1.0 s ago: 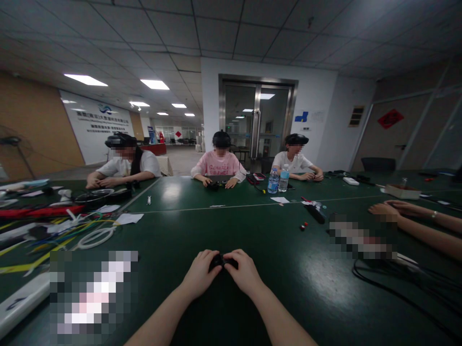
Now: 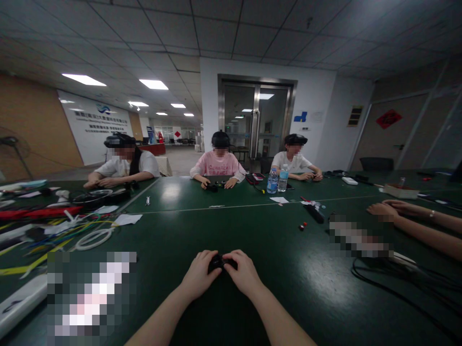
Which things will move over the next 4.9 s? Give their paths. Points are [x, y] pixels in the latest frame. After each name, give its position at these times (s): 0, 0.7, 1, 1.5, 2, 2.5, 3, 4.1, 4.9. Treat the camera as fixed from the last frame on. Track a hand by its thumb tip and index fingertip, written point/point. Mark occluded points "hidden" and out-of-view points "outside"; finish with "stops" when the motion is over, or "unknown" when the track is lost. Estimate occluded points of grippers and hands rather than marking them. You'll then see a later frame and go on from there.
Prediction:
right hand: [227, 266]/[222, 258] [226, 265]/[221, 258] [227, 265]/[221, 258] [227, 265]/[221, 258] [227, 266]/[222, 259] [227, 265]/[221, 258] [228, 262]/[222, 255] [251, 244]/[252, 233] [228, 265]/[220, 258]

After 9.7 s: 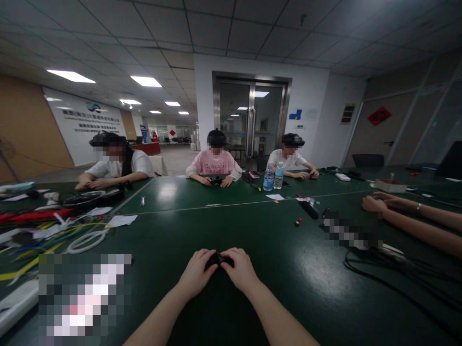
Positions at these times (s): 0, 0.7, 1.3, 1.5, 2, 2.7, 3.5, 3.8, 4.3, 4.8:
small USB receiver: [222, 259] [220, 256] [244, 238] [249, 235] [242, 239] [223, 260] stops
right hand: [223, 264]/[219, 256] [224, 260]/[219, 255] [245, 243]/[242, 235] [249, 239]/[247, 232] [243, 243]/[239, 235] [225, 263]/[218, 256] stops

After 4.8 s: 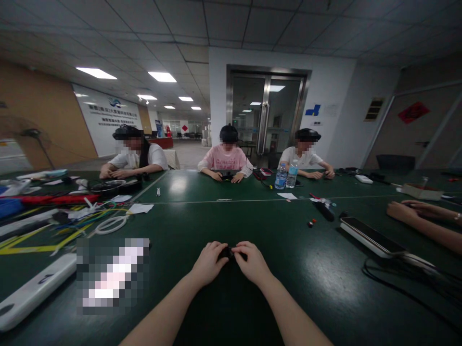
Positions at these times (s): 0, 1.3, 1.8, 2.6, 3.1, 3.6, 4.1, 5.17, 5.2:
small USB receiver: [233, 252] hidden hidden hidden [241, 242] [252, 235] [256, 234] hidden hidden
right hand: [236, 253]/[231, 251] [234, 259]/[230, 250] [233, 259]/[231, 253] [232, 259]/[230, 253] [241, 245]/[239, 241] [253, 235]/[252, 232] [256, 236]/[257, 230] [233, 262]/[228, 252] [233, 262]/[228, 251]

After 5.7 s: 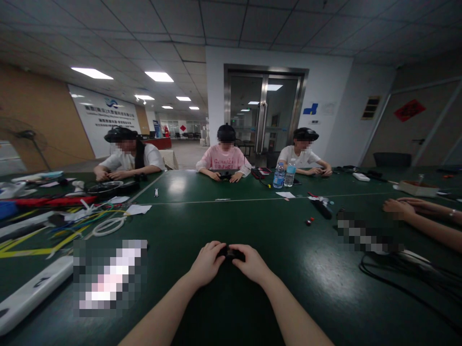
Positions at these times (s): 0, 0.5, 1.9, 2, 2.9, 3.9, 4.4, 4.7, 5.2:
small USB receiver: hidden hidden hidden hidden [235, 243] [263, 231] [247, 237] [231, 248] hidden
right hand: [234, 261]/[229, 246] [232, 262]/[229, 248] [231, 261]/[228, 253] [232, 260]/[228, 253] [237, 248]/[235, 242] [263, 231]/[265, 227] [245, 240]/[245, 234] [234, 252]/[230, 244] [232, 260]/[228, 250]

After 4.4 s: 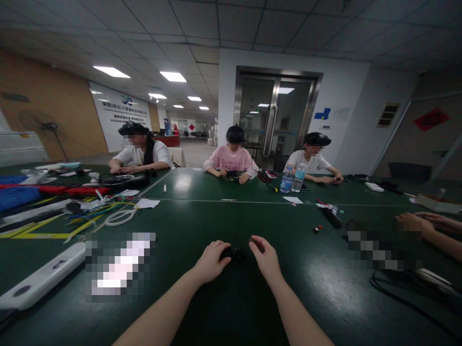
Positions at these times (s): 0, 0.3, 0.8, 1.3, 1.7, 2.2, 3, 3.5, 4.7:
small USB receiver: [252, 239] [236, 250] hidden hidden hidden hidden hidden hidden [254, 238]
right hand: [251, 243]/[251, 236] [239, 254]/[235, 245] [236, 261]/[232, 251] [239, 261]/[233, 248] [240, 260]/[233, 250] [236, 261]/[234, 252] [236, 259]/[234, 253] [237, 260]/[233, 254] [256, 239]/[256, 234]

